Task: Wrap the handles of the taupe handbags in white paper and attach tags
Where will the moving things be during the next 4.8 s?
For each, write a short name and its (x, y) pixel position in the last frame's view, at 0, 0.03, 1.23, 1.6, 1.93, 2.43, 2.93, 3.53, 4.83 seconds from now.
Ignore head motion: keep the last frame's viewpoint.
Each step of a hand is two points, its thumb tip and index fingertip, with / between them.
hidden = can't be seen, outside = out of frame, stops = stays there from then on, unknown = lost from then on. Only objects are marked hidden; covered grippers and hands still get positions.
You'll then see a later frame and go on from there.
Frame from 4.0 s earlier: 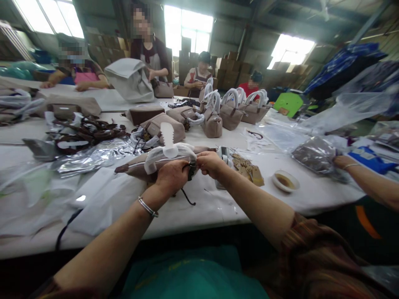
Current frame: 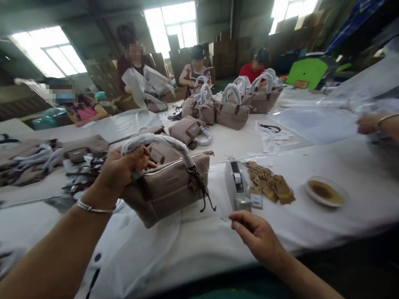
taupe handbag with wrapped handles: (167, 188) (167, 190) hidden hidden hidden (178, 226) (178, 226) (178, 226) (177, 235)
brown hang tag with barcode label: (256, 199) (256, 199) (256, 199) (256, 199) (257, 196) (280, 207) (279, 215) (279, 246) hidden
right hand: (234, 224)/(230, 222) (235, 230)/(230, 226) (275, 193)/(270, 194) unknown

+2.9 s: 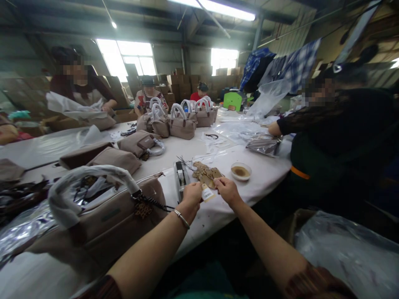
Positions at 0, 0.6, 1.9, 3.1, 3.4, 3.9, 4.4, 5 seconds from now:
taupe handbag with wrapped handles: (112, 223) (112, 223) (112, 231) stops
brown hang tag with barcode label: (208, 194) (200, 211) hidden (70, 274) (69, 269) (67, 249) (54, 249) (70, 245)
left hand: (204, 182)/(204, 185) (201, 188)/(200, 194) (50, 231)/(72, 216) (63, 260)/(71, 262) (71, 252)/(74, 253) (69, 244)/(67, 246) (41, 262)/(42, 270) (62, 244)/(71, 239)
right hand: (213, 180)/(212, 186) (197, 173)/(196, 173) (114, 205)/(117, 207) (63, 249)/(65, 240) (65, 251)/(75, 237) (62, 234)/(62, 237) (39, 250)/(61, 246) (50, 243)/(71, 239)

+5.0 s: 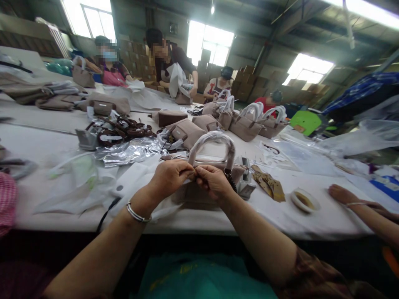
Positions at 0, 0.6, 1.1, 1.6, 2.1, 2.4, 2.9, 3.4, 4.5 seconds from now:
brown hang tag with barcode label: (191, 175) (193, 174) (194, 173) (196, 173) (198, 173) (205, 179) stops
left hand: (191, 172)/(194, 172) (193, 170)/(194, 172) (192, 170)/(192, 174) (194, 171)/(194, 175) (192, 181)/(193, 171) (228, 183)/(224, 176) (237, 186)/(231, 192) (237, 191)/(236, 198) (243, 189)/(235, 184)
right hand: (197, 168)/(196, 172) (198, 167)/(198, 170) (197, 168)/(196, 170) (196, 169)/(194, 174) (240, 186)/(242, 180) (234, 185)/(232, 187) (247, 198)/(241, 190) (233, 186)/(229, 189) (243, 187)/(235, 185)

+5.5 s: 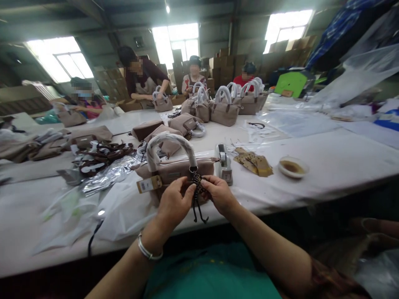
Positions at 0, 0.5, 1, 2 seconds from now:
left hand: (192, 186)/(190, 178) (195, 184)/(196, 186) (195, 186)/(196, 188) (198, 184)/(201, 183)
right hand: (200, 182)/(198, 181) (203, 179)/(200, 177) (197, 189)/(196, 188) (193, 187)/(194, 189)

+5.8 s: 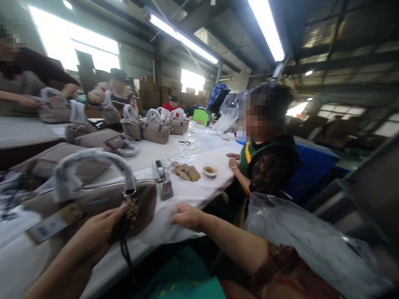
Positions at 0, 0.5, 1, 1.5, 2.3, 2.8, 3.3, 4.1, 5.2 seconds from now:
white wrapping paper sheet: (163, 224) (143, 231) (130, 235) (127, 238) (133, 239) (130, 247) (128, 246) (123, 253) (125, 250)
right hand: (169, 223)/(169, 222) (143, 206)/(139, 204) (136, 201)/(135, 198) (123, 209)/(128, 201) (123, 205)/(128, 200) (133, 206)/(133, 209) (134, 213)/(142, 216) (130, 215)/(131, 212) (165, 181)/(167, 183)

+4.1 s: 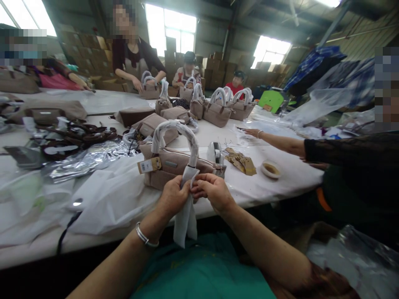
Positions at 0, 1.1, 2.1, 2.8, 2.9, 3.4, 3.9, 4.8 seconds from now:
white wrapping paper sheet: (186, 209) (186, 207) (184, 207) (184, 217) (184, 218) (183, 212) (181, 211) (186, 206)
left hand: (191, 181)/(191, 185) (192, 179)/(189, 184) (191, 179)/(190, 185) (190, 180)/(190, 185) (190, 180)/(190, 185) (191, 180)/(190, 185) (192, 181)/(192, 186) (189, 208)/(189, 214)
right hand: (195, 183)/(195, 181) (222, 163)/(223, 165) (192, 182)/(193, 186) (183, 172)/(193, 180) (183, 171)/(194, 179) (192, 177)/(193, 180) (197, 182)/(197, 185) (188, 206)/(183, 209)

